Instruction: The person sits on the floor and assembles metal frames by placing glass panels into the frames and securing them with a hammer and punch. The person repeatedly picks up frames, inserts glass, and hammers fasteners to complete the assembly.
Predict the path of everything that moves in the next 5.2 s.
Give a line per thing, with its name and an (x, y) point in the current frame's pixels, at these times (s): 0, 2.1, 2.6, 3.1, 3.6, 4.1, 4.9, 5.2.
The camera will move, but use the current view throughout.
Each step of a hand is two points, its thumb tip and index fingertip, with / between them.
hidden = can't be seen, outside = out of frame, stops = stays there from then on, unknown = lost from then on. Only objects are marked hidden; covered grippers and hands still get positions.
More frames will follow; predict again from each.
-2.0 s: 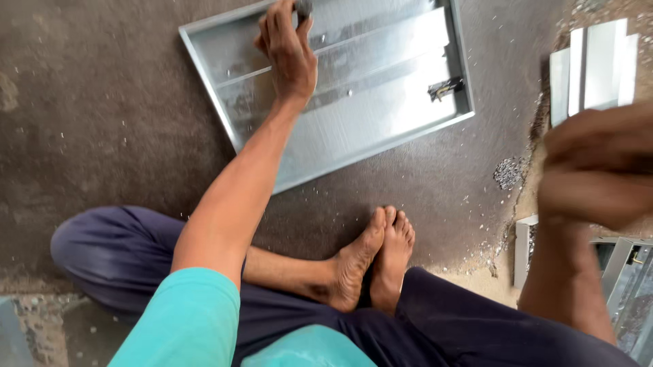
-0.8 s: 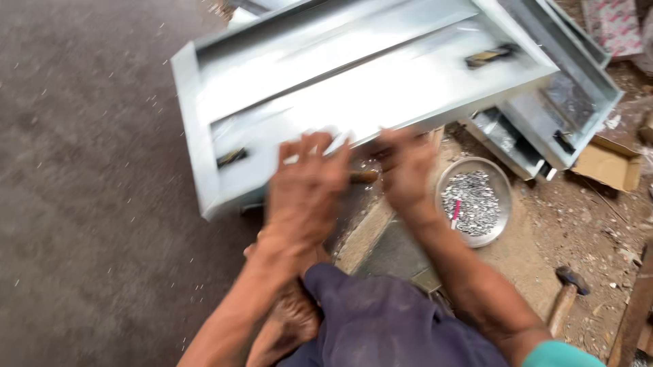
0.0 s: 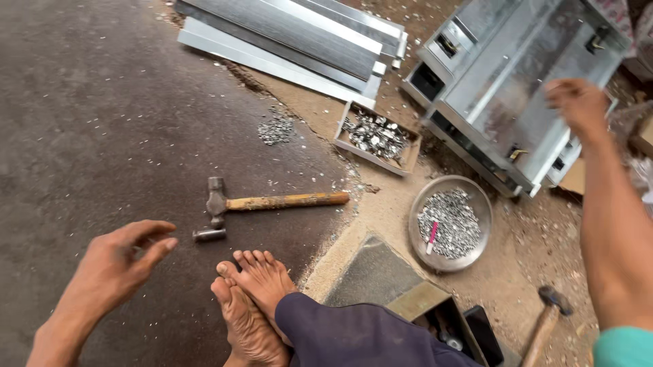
metal tray frame with latches: hidden hidden outside (37, 268) (34, 265) (72, 254) (95, 283) (79, 297)
shiny ribbed metal strip: hidden hidden hidden (305, 34) (281, 33) (58, 247) (92, 283) (76, 279)
right hand: (545, 102)/(549, 95) outside (217, 205)/(215, 166) (277, 84)/(286, 87) (269, 23)/outside (85, 267)/(40, 260) (262, 107)/(264, 96) (280, 99)/(284, 95)

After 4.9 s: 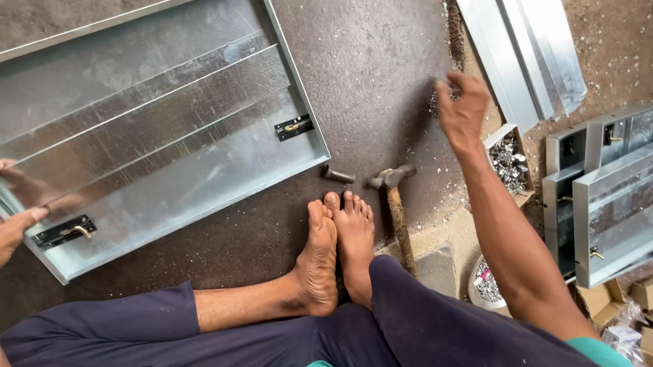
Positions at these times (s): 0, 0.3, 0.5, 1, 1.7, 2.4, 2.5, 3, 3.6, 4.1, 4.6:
metal tray frame with latches: (153, 127) (138, 134) (126, 135) (121, 131) (115, 140) (150, 131) (125, 140) (95, 143) (136, 124) stops
wooden-handled ball-peen hammer: (398, 216) (398, 216) (398, 216) (398, 216) (398, 216) (398, 216) (398, 216) (398, 216) (398, 216) (398, 216) (396, 147)
short steel punch: (339, 175) (339, 175) (339, 175) (339, 175) (339, 175) (339, 175) (339, 175) (339, 175) (339, 175) (294, 109) (242, 33)
shiny ribbed metal strip: (153, 127) (149, 115) (135, 122) (121, 135) (131, 132) (161, 117) (139, 125) (110, 142) (155, 119) (147, 123) (147, 123)
left hand: (58, 217)/(28, 173) (32, 210)/outside (11, 214)/outside (13, 213)/outside (24, 216)/outside (50, 209)/(10, 169) (27, 222)/outside outside (27, 199)/outside (341, 179)/(343, 169) (257, 35)/(247, 30)
right hand: (436, 80)/(445, 72) (446, 81)/(450, 80) (392, 53)/(389, 50) (251, 68)/(250, 70) (268, 61)/(290, 78) (284, 92)/(278, 47) (268, 100)/(263, 48) (249, 72)/(267, 76) (284, 55)/(301, 63) (397, 240)/(418, 227) (408, 210)/(411, 194)

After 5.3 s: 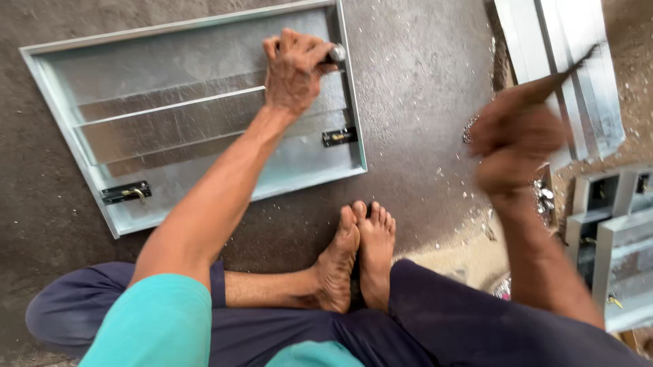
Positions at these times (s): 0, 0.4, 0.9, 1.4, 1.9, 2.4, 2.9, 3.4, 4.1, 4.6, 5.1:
metal tray frame with latches: (199, 117) (199, 117) (199, 117) (199, 117) (203, 118) (230, 104) (228, 116) (228, 116) (228, 116) (228, 116) (247, 79)
wooden-handled ball-peen hammer: (556, 80) (501, 108) (434, 153) (477, 227) (477, 227) (477, 227) (450, 199) (389, 148) (414, 183) (430, 204) (428, 209)
short steel punch: (334, 55) (300, 24) (263, 14) (50, 162) (71, 167) (107, 166) (279, 82) (350, 59) (333, 41) (274, 74) (245, 149)
shiny ribbed metal strip: (209, 117) (209, 117) (209, 117) (209, 117) (216, 111) (242, 103) (236, 117) stops
left hand: (337, 63)/(334, 45) (314, 25)/(309, 20) (269, 13)/(264, 10) (94, 175)/(70, 138) (107, 162)/(75, 123) (137, 162)/(109, 129) (294, 93)/(292, 78) (355, 75)/(351, 52) (347, 56)/(335, 46) (287, 83)/(283, 77) (247, 156)/(240, 148)
right hand: (513, 138)/(473, 142) (462, 116)/(449, 145) (436, 183)/(430, 183) (472, 115)/(475, 115) (357, 91)/(360, 94) (369, 97)/(378, 104) (453, 213)/(470, 211) (399, 195)/(399, 207) (558, 171)/(527, 169) (427, 231)/(431, 232) (472, 113)/(475, 113)

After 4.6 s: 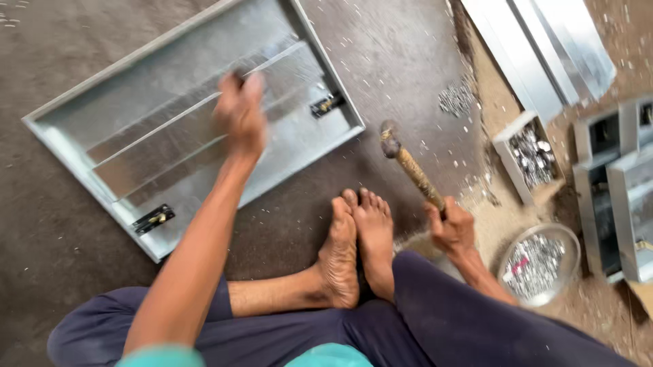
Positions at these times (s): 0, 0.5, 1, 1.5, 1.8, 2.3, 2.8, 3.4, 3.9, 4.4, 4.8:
metal tray frame with latches: (199, 117) (211, 88) (232, 83) (219, 77) (219, 75) (189, 62) (226, 93) (225, 85) stops
wooden-handled ball-peen hammer: (413, 171) (410, 175) (410, 175) (410, 175) (410, 175) (410, 175) (410, 175) (301, 122) (345, 72) (381, 72) (509, 59)
short steel punch: (239, 79) (226, 157) (204, 118) (219, 141) (208, 132) (110, 79) (233, 147) (179, 124) (260, 70) (261, 81) (176, 26)
shiny ribbed metal strip: (204, 120) (204, 120) (224, 70) (221, 70) (216, 65) (224, 74) (231, 82) (232, 75) stops
left hand: (253, 84)/(249, 80) (230, 164)/(223, 158) (240, 137)/(204, 123) (244, 138)/(225, 146) (250, 149)/(221, 148) (184, 81)/(130, 93) (272, 155)/(241, 161) (207, 124)/(201, 125) (258, 73)/(261, 60) (254, 85)/(265, 64) (185, 25)/(178, 12)
right hand: (429, 205)/(435, 206) (451, 77)/(454, 76) (328, 147)/(327, 135) (289, 159)/(287, 146) (299, 145)/(301, 138) (258, 88)/(257, 70) (417, 188)/(448, 169) (355, 157)/(359, 171) (387, 145)/(377, 160) (373, 156)/(376, 167) (407, 117)/(399, 132)

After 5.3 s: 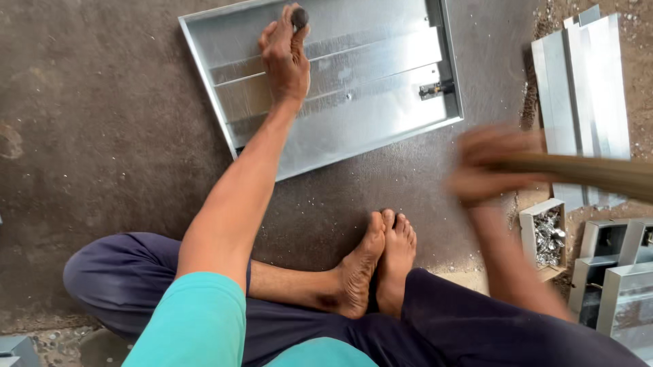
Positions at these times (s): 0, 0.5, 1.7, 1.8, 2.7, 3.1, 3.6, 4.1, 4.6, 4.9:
metal tray frame with latches: (324, 76) (324, 76) (261, 96) (246, 108) (241, 121) (265, 120) (258, 125) stops
wooden-handled ball-peen hammer: (582, 171) (456, 205) (469, 205) (469, 205) (469, 205) (469, 205) (456, 202) (400, 137) (627, 230) (527, 147)
short steel punch: (299, 18) (372, 126) (296, 154) (278, 171) (270, 187) (290, 187) (344, 67) (339, 55) (383, 96) (375, 78)
shiny ribbed metal strip: (326, 71) (326, 71) (264, 104) (251, 117) (245, 130) (270, 129) (266, 134) stops
left hand: (304, 18)/outside (385, 131)/(365, 123) (319, 171)/(293, 157) (303, 190)/(277, 175) (296, 204)/(276, 190) (312, 202)/(293, 187) (350, 73)/(344, 59) (355, 58)/(344, 42) (388, 104)/(388, 90) (386, 95)/(382, 81)
right hand: (493, 144)/(458, 139) (462, 237)/(477, 229) (499, 149)/(500, 151) (495, 148)/(496, 150) (359, 113)/(367, 122) (375, 115)/(382, 121) (462, 239)/(480, 232) (420, 187)/(413, 198) (550, 231)/(505, 217) (499, 198)/(476, 201)

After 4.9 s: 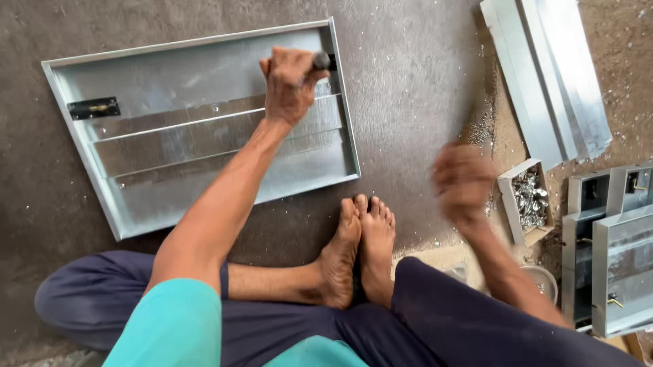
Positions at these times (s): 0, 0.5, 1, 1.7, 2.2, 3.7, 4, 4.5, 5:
metal tray frame with latches: (207, 127) (207, 127) (207, 127) (198, 112) (202, 115) (193, 122) (193, 119) (217, 117) (223, 114)
wooden-handled ball-peen hammer: (474, 107) (485, 102) (424, 162) (430, 180) (430, 180) (430, 180) (430, 180) (430, 180) (433, 172)
short steel punch: (321, 62) (324, 64) (307, 51) (290, 151) (284, 148) (319, 150) (319, 151) (346, 136) (317, 80)
shiny ribbed metal strip: (216, 138) (216, 138) (216, 138) (209, 123) (209, 126) (206, 124) (207, 119) (231, 115) (240, 109)
left hand: (336, 78)/(330, 64) (335, 77)/(332, 61) (319, 73)/(313, 64) (317, 164)/(293, 153) (302, 140)/(291, 144) (332, 162)/(317, 155) (332, 163)/(316, 156) (349, 150)/(340, 137) (330, 83)/(326, 84)
right hand: (457, 164)/(439, 170) (472, 153)/(450, 165) (430, 199)/(432, 215) (474, 121)/(475, 123) (484, 118)/(483, 110) (487, 120)/(485, 122) (413, 105)/(415, 104) (417, 153)/(422, 148) (440, 211)/(447, 217)

